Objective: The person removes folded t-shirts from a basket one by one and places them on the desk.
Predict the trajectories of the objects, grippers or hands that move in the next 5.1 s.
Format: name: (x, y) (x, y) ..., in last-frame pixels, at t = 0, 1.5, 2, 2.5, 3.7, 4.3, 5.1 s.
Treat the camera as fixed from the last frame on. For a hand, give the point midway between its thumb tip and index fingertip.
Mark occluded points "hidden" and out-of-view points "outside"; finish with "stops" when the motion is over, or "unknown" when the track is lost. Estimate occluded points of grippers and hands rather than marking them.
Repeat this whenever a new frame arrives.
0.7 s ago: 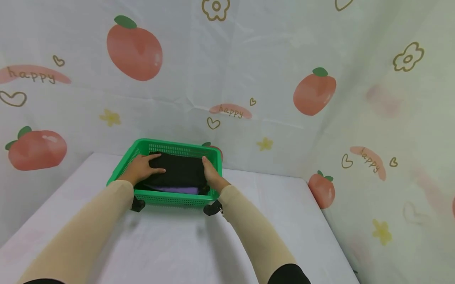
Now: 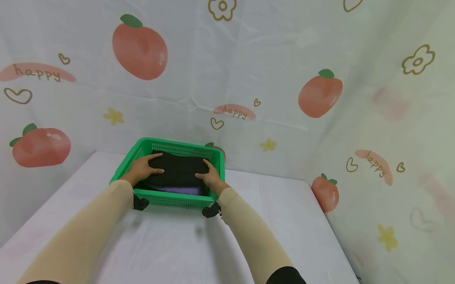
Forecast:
small folded black t-shirt: (178, 171) (191, 161) (206, 164) (219, 165) (252, 168) (262, 180) (264, 191)
left hand: (159, 163) (169, 151) (185, 154) (199, 155) (233, 155) (242, 170) (250, 170)
right hand: (196, 167) (213, 160) (228, 164) (241, 166) (273, 170) (281, 181) (278, 183)

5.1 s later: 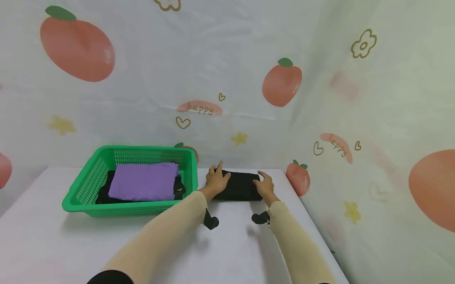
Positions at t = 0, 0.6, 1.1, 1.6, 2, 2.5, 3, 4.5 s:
folded purple t-shirt: (144, 181) (144, 181) (145, 181) (144, 181) (145, 181) (146, 180) (146, 179) (145, 169)
left hand: (222, 167) (157, 160) (115, 155) (117, 162) (124, 165) (128, 169) (128, 172) (123, 165)
right hand: (252, 176) (181, 169) (163, 170) (162, 175) (161, 177) (158, 179) (159, 177) (165, 165)

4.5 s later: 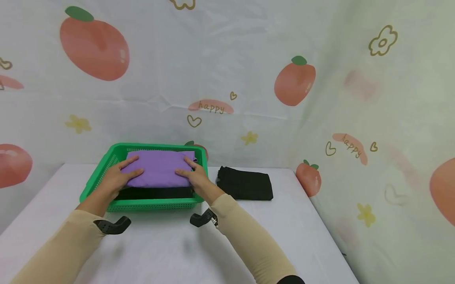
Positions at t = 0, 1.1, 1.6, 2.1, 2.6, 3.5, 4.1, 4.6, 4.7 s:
folded purple t-shirt: (159, 169) (186, 185) (197, 193) (205, 196) (220, 198) (259, 207) (279, 209) (287, 213) (287, 215)
left hand: (136, 163) (163, 181) (173, 190) (182, 194) (200, 198) (241, 210) (260, 216) (269, 218) (269, 219)
right hand: (176, 163) (205, 180) (215, 188) (224, 193) (238, 195) (275, 204) (294, 206) (303, 211) (303, 212)

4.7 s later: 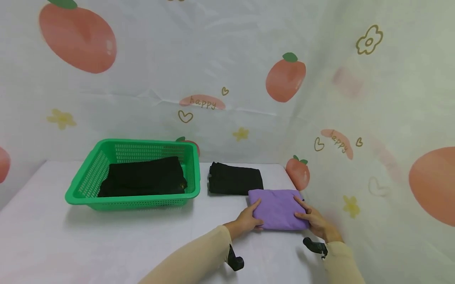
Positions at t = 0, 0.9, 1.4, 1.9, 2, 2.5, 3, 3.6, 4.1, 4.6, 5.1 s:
large folded black t-shirt: (144, 177) (144, 177) (144, 177) (146, 176) (146, 176) (143, 175) (144, 176) (142, 168) (157, 171) (180, 184) (206, 196)
left hand: (261, 213) (211, 171) (122, 155) (120, 164) (121, 165) (122, 172) (120, 170) (116, 157) (125, 158) (146, 170) (173, 185)
right hand: (293, 207) (248, 171) (170, 166) (167, 171) (167, 172) (166, 175) (166, 172) (171, 160) (184, 160) (205, 174) (230, 188)

